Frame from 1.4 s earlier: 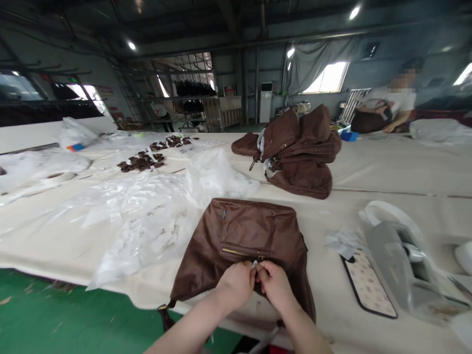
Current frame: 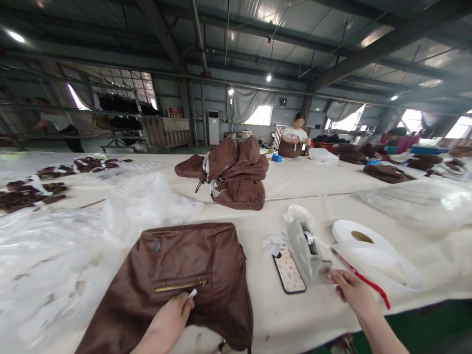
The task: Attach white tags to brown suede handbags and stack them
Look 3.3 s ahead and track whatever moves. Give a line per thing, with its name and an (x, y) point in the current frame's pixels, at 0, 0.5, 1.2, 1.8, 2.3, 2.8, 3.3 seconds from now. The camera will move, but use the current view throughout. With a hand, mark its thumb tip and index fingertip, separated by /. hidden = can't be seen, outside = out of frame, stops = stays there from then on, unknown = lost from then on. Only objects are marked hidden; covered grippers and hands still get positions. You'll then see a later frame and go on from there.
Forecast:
long white paper sleeve: (192, 294) (193, 301) (192, 306) outside (192, 309) (195, 316) outside
left hand: (186, 300)/(191, 310) (190, 309)/(191, 326) (188, 309)/(193, 326) (192, 312)/(184, 326) (189, 313)/(194, 321) (186, 338)/(191, 320) (192, 316)/(188, 335)
right hand: (328, 269)/(329, 280) (281, 285)/(282, 290) (190, 306)/(194, 319) (194, 313)/(193, 328) (197, 308)/(198, 322) (191, 314)/(195, 327) (190, 318)/(195, 334)

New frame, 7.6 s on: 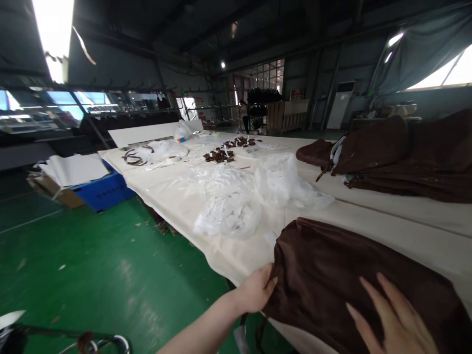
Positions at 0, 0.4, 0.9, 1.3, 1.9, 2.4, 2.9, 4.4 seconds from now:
brown suede handbag: (358, 285) (373, 293) stops
small white paper tag: (271, 239) (267, 236) (314, 253) (344, 289) (352, 302) (379, 319) (376, 330) (369, 319)
small white paper tag: hidden hidden (313, 257) (345, 303) (361, 314) outside outside outside
left hand: (279, 277)/(282, 279) (268, 238)/(266, 234) (307, 254)/(299, 256) (342, 290)/(329, 296) (345, 304)/(334, 316) (361, 316)/(353, 326) (363, 330)/(354, 345) (357, 323)/(364, 332)
right hand: (348, 314)/(356, 281) (331, 313)/(339, 284) (325, 314)/(315, 285) (350, 320)/(344, 303) (373, 318)/(356, 319) outside (392, 347)/(378, 338) (374, 337)/(373, 345)

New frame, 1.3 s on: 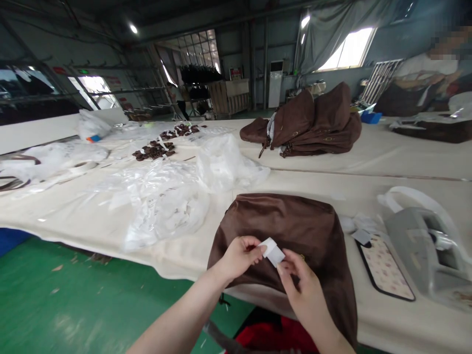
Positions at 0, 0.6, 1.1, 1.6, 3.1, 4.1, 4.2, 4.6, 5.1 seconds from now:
small white paper tag: (268, 247) (271, 256) (290, 259) (289, 268) (290, 260) (291, 259) (293, 258) (291, 257) (287, 256)
small white paper tag: (276, 256) (287, 258) (365, 241) (363, 237) stops
left hand: (269, 248)/(264, 256) (272, 258)/(267, 271) (285, 261)/(281, 270) (286, 271)/(283, 284) (287, 265)/(292, 269) (287, 260)/(292, 265) (287, 259)/(293, 264) (287, 258)/(293, 264) (284, 257)/(287, 261)
right hand: (279, 267)/(277, 255) (291, 259)/(284, 263) (372, 242)/(369, 244) (303, 273)/(298, 269) (297, 269)/(298, 275) (294, 260)/(291, 266) (295, 258)/(292, 266) (298, 258)/(292, 264) (288, 258)/(287, 267)

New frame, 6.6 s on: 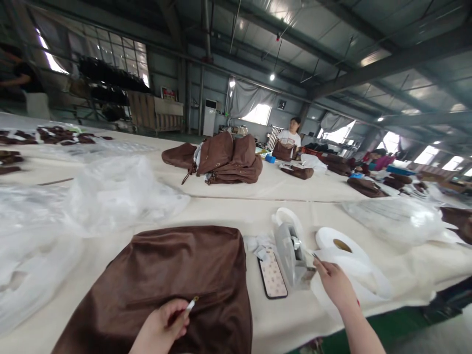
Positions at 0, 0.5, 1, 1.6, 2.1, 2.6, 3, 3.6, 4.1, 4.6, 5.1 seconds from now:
small white paper tag: (191, 306) (192, 305) (191, 309) (190, 310) (192, 315) (189, 318) (189, 319) (186, 332) (210, 305) (215, 300) (215, 296)
left hand: (196, 311)/(192, 319) (195, 312)/(191, 316) (184, 319)/(191, 317) (184, 319)/(192, 307) (188, 323)/(194, 319) (184, 331)/(193, 315) (187, 329)/(191, 341) (177, 337)/(188, 323) (205, 300)/(199, 302) (209, 300)/(206, 300) (211, 295)/(208, 293)
right hand: (316, 263)/(315, 264) (314, 278)/(314, 282) (278, 302)/(277, 304) (192, 308)/(194, 319) (189, 319)/(190, 326) (193, 321)/(193, 326) (193, 322)/(196, 335) (193, 318)/(195, 339) (211, 310)/(216, 311) (217, 301)/(219, 305) (220, 306)/(221, 309)

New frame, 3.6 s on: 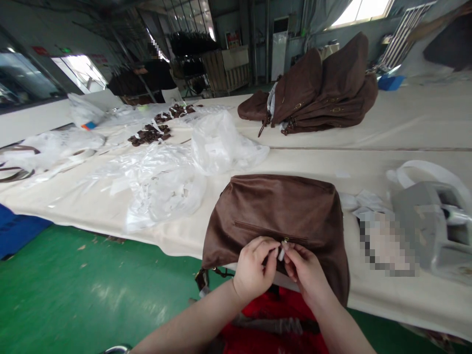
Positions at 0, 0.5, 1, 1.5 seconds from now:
small white paper tag: (281, 253) (298, 241) (302, 239) (302, 237)
left hand: (275, 253)/(283, 248) (294, 237)/(288, 236) (298, 237)/(294, 237) (299, 235)/(295, 232)
right hand: (285, 245)/(288, 260) (300, 246)/(304, 248) (306, 241)/(307, 245) (308, 246)/(309, 248)

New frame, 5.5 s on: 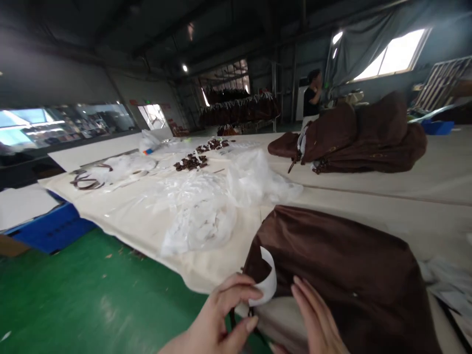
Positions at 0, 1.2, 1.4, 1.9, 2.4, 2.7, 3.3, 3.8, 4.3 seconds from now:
long white paper sleeve: (268, 280) outside outside outside outside outside outside outside outside
left hand: (248, 317)/(258, 296) outside (219, 351)/(225, 348) outside outside outside outside (210, 353)/outside (219, 332)/(223, 339)
right hand: (277, 345)/(289, 296) (232, 323)/(234, 324) (232, 336)/(236, 341) (231, 350)/(234, 348) (238, 326)/(240, 330) (230, 332)/(232, 335) (220, 338)/(220, 340) (226, 328)/(232, 352) (226, 332)/(228, 334)

